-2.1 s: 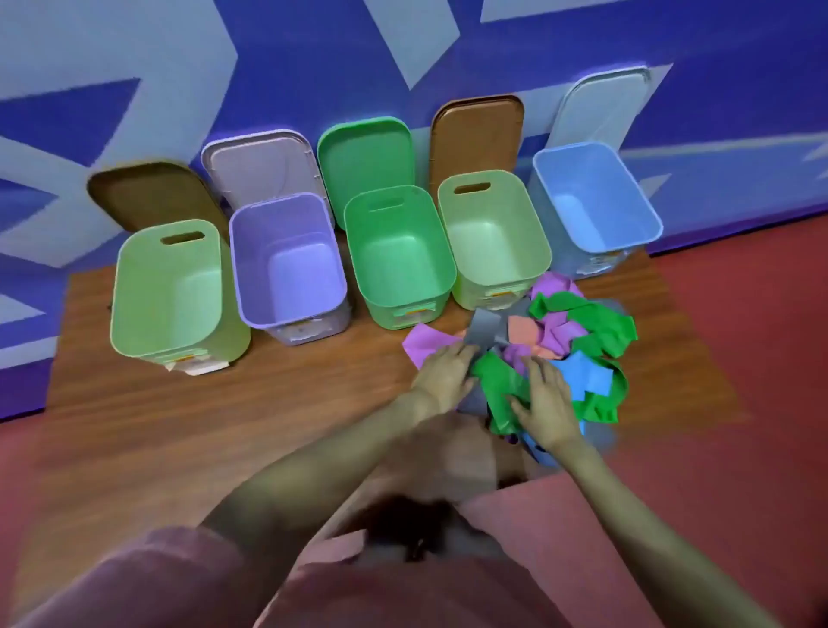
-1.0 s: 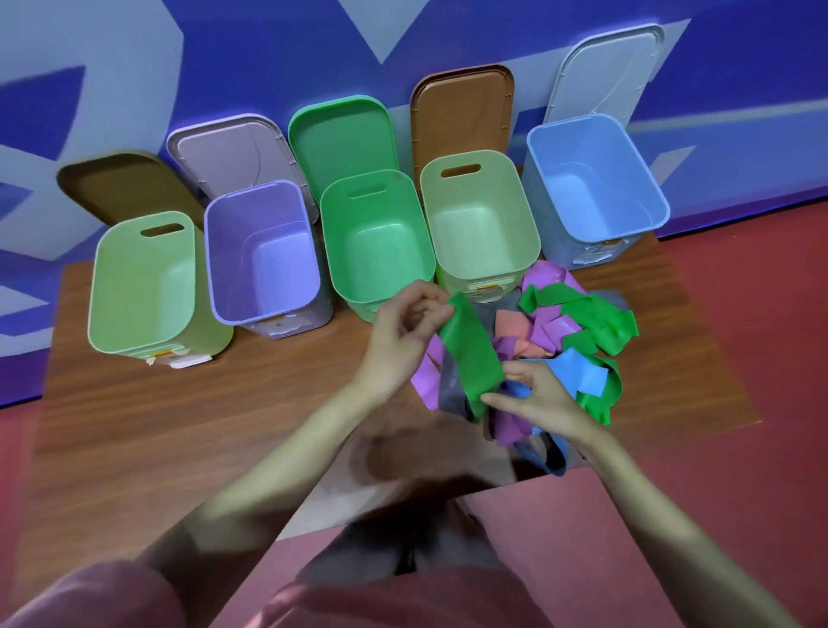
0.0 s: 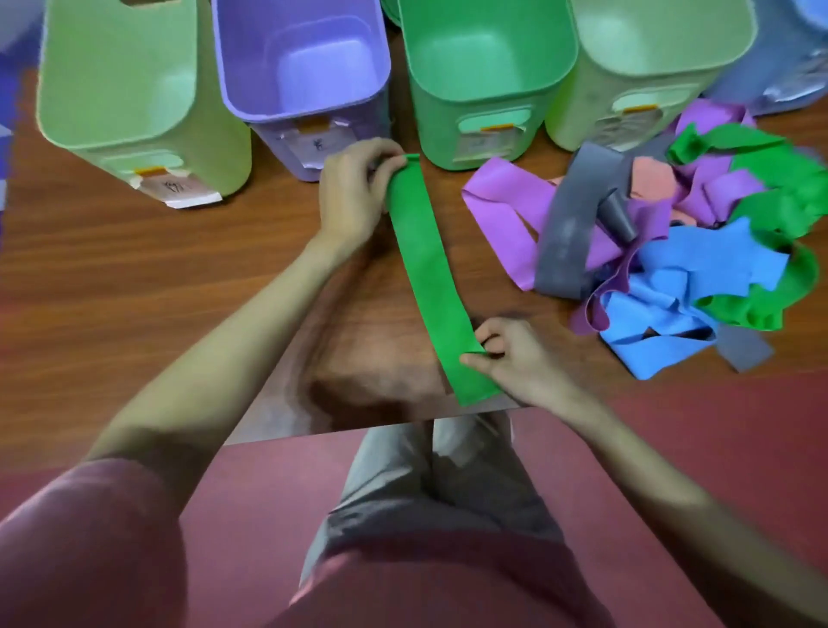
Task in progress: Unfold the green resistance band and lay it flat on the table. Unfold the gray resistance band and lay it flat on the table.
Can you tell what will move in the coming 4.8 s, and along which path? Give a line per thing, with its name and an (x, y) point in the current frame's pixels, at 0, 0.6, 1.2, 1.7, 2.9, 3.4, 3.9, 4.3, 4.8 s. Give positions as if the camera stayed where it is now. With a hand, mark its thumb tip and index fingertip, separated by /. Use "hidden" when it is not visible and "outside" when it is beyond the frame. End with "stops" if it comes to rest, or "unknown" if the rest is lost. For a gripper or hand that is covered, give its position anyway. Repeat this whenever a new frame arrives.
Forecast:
green resistance band: (435, 282) (449, 307) (451, 335) stops
gray resistance band: (576, 220) (576, 220) (568, 239) (567, 257) (516, 224) (533, 264) (556, 252) (626, 182) (610, 181)
left hand: (398, 156)/(399, 161) (431, 179)/(426, 162) (534, 200)/(534, 210) (552, 190)/(555, 197) (538, 172)/(557, 151) (554, 198)/(533, 146) (563, 111)/(565, 125) outside (502, 16)/(505, 22)
right hand: (460, 360)/(469, 349) (468, 319)/(490, 308) (551, 253)/(574, 219) (548, 266)/(564, 236) (563, 184)/(550, 168) (591, 182)/(577, 176) (552, 241)/(555, 202) (597, 233)/(596, 225) (634, 251)/(633, 239)

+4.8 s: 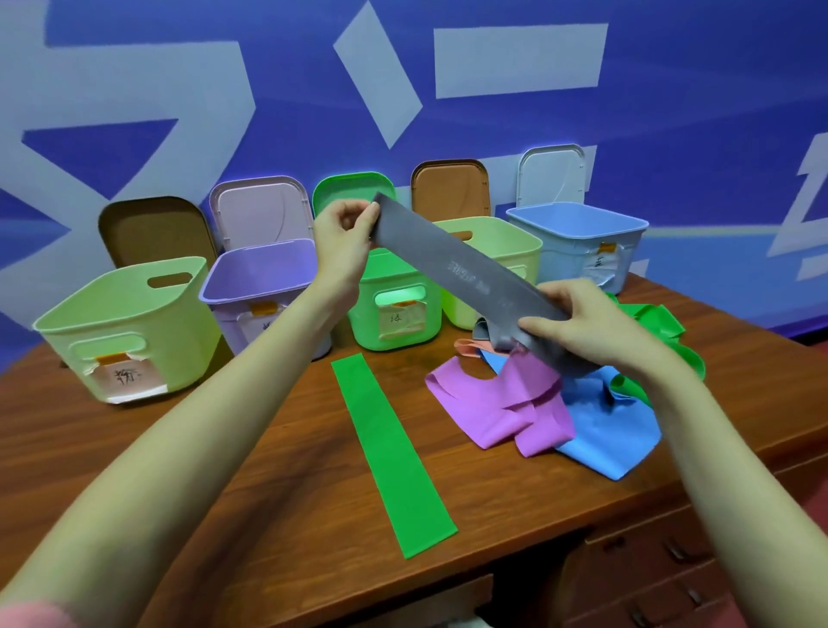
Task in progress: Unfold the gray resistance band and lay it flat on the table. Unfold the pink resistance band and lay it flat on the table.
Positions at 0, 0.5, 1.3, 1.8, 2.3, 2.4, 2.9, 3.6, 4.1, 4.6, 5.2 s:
gray resistance band: (472, 277) (440, 307) (436, 290) (321, 426) (312, 460) (312, 463) (318, 467) (323, 476) stops
pink resistance band: (485, 399) (485, 399) (485, 399) (485, 399) (485, 399) (485, 399) (485, 399) (485, 399) (482, 437) (475, 412) (434, 326)
left hand: (374, 207)/(377, 210) (343, 280)/(330, 268) (335, 232)/(339, 232) (244, 334)/(242, 334) (310, 353)/(304, 356) (311, 357)/(307, 356) (309, 366)/(299, 360) (459, 391)/(446, 366) (457, 368)/(454, 372) (444, 301)/(450, 297) (365, 248)/(371, 240)
right hand: (517, 323)/(513, 317) (518, 349)/(520, 339) (543, 317)/(553, 335) (406, 449)/(396, 446) (333, 531)/(348, 530) (330, 537)/(344, 540) (329, 544)/(349, 551) (517, 427)/(526, 389) (521, 414)/(522, 412) (504, 386)/(508, 378) (525, 376)/(539, 368)

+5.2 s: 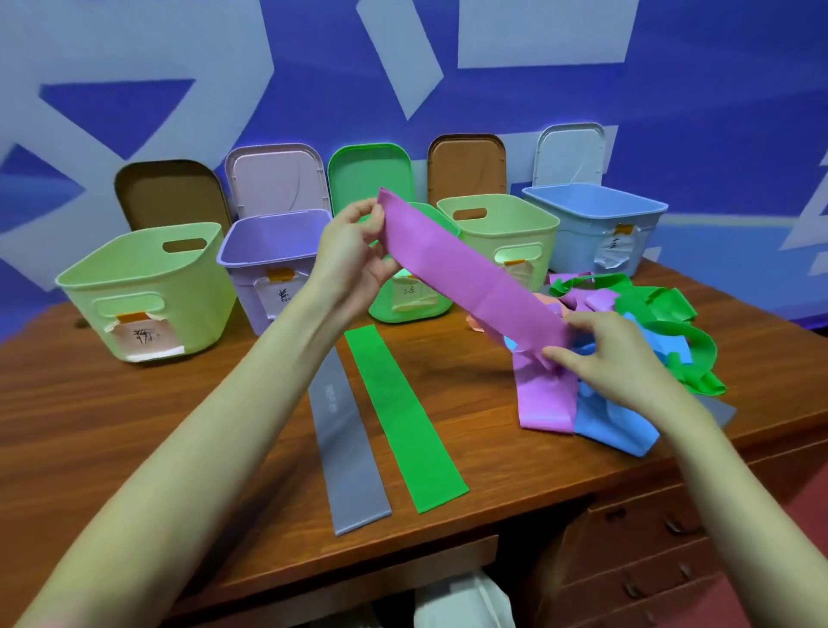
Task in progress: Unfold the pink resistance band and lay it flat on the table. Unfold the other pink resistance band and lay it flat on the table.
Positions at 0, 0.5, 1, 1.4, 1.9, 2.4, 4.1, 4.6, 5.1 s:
pink resistance band: (472, 277) (454, 317) (433, 378) (386, 325) (288, 384) (205, 452) (270, 474) stops
pink resistance band: (546, 388) (546, 388) (546, 388) (546, 388) (546, 388) (546, 388) (546, 388) (546, 388) (547, 367)
left hand: (388, 213)/(394, 205) (373, 248)/(374, 258) (345, 321)/(349, 313) (274, 270)/(270, 280) (204, 292)/(203, 303) (196, 338)/(190, 347) (373, 332)/(375, 332) (511, 346)/(533, 311) (529, 315)/(524, 308)
right hand: (540, 348)/(553, 342) (565, 330)/(554, 325) (547, 307)/(541, 319) (516, 355)/(524, 346) (403, 413)/(407, 413) (300, 483)/(288, 468) (493, 387)/(483, 372) (537, 402)/(574, 394) (551, 396)/(550, 393)

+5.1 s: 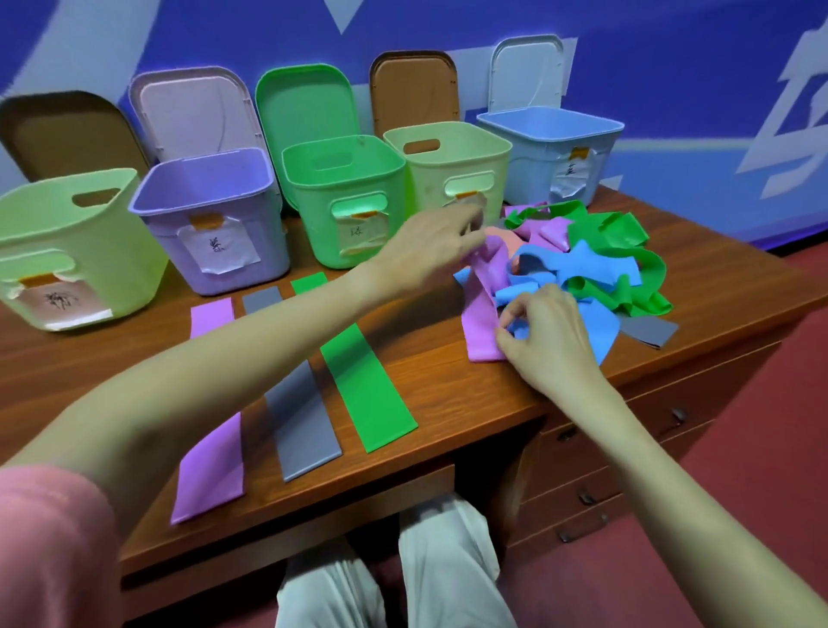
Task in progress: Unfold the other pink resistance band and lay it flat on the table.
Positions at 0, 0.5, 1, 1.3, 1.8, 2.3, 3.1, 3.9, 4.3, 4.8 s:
pink resistance band: (485, 295) (482, 237) (432, 254) (412, 259) (406, 278) (393, 254) (418, 198) (430, 222) (369, 275) (248, 339)
left hand: (478, 247)/(473, 241) (446, 203)/(440, 213) (415, 239)/(419, 241) (406, 284)/(413, 285) (378, 291)/(383, 286) (347, 243)/(352, 241) (408, 108)/(417, 105) (352, 134)/(350, 132) (304, 216)/(294, 218) (161, 229)/(161, 234)
right hand: (502, 329)/(501, 326) (534, 224)/(535, 216) (483, 186)/(477, 174) (490, 178)/(485, 164) (501, 228)/(495, 216) (502, 252)/(493, 256) (473, 235)/(468, 276) (439, 262)/(431, 263) (374, 290)/(357, 282) (305, 370)/(307, 366)

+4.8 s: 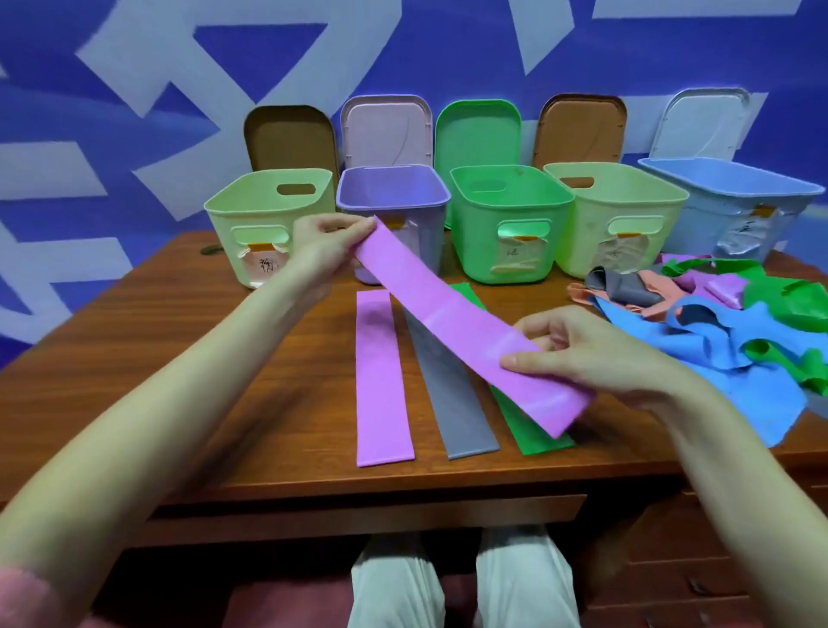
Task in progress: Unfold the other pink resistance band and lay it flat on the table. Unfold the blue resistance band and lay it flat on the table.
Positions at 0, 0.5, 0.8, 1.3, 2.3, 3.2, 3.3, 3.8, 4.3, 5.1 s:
pink resistance band: (459, 326) (387, 362) (366, 366) (355, 377) (434, 398) stops
blue resistance band: (705, 330) (705, 330) (705, 330) (705, 330) (705, 330) (696, 336) (694, 332) (705, 327) (702, 303) (635, 327)
left hand: (376, 223)/(374, 226) (330, 291)/(332, 292) (351, 270)/(347, 271) (376, 276)/(378, 274) (470, 325)/(468, 316) (684, 316)/(679, 306) (674, 308)/(690, 312) (662, 278)/(685, 266) (658, 281)/(665, 278) (615, 314)/(586, 291)
right hand: (493, 365)/(492, 361) (459, 377)/(447, 380) (414, 411)/(426, 424) (383, 417)/(401, 440) (546, 355)/(552, 346) (716, 338)/(725, 313) (723, 337)/(728, 312) (770, 339)/(767, 331) (741, 261)/(746, 257) (602, 272)/(613, 277)

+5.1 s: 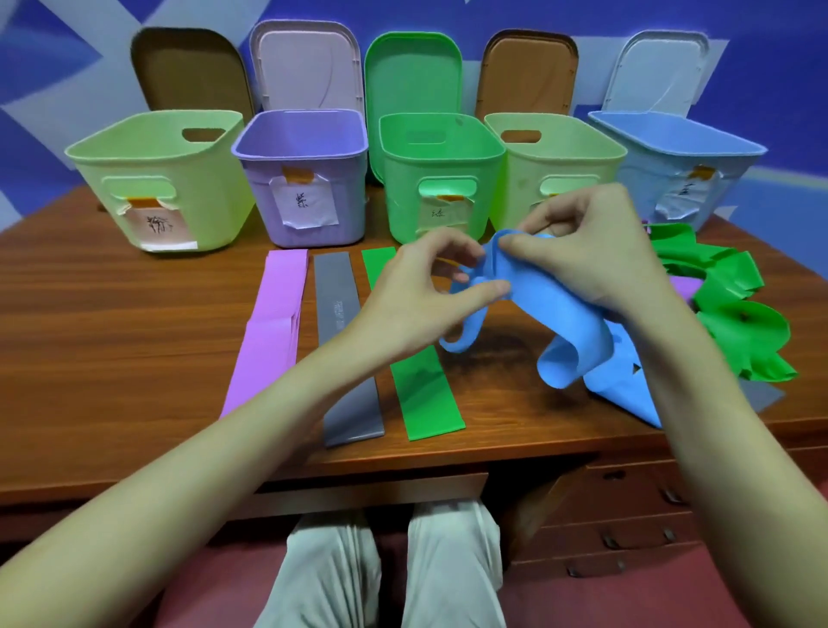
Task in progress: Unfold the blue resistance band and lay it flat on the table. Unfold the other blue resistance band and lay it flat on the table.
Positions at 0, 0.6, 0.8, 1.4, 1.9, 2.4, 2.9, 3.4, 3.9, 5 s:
blue resistance band: (537, 300) (533, 294) (537, 309) (539, 312) (535, 254) (459, 275) (470, 332) (467, 336) (477, 339) (474, 325)
blue resistance band: (624, 378) (624, 378) (624, 378) (624, 378) (624, 378) (624, 378) (624, 378) (624, 378) (624, 378) (646, 363)
left hand: (510, 287)/(485, 260) (478, 269)/(499, 221) (473, 261)/(502, 219) (487, 284)/(488, 271) (526, 135)/(524, 124) (354, 144)/(351, 139) (425, 222)/(418, 220) (442, 230)/(436, 230) (436, 246)/(446, 237) (619, 388)/(599, 370)
right hand: (504, 238)/(511, 245) (518, 256)/(522, 262) (524, 279)/(517, 298) (521, 263)/(509, 292) (569, 215)/(491, 259) (522, 343)/(520, 350) (518, 373)/(511, 369) (485, 387)/(494, 351) (495, 392)/(527, 354) (710, 370)/(675, 325)

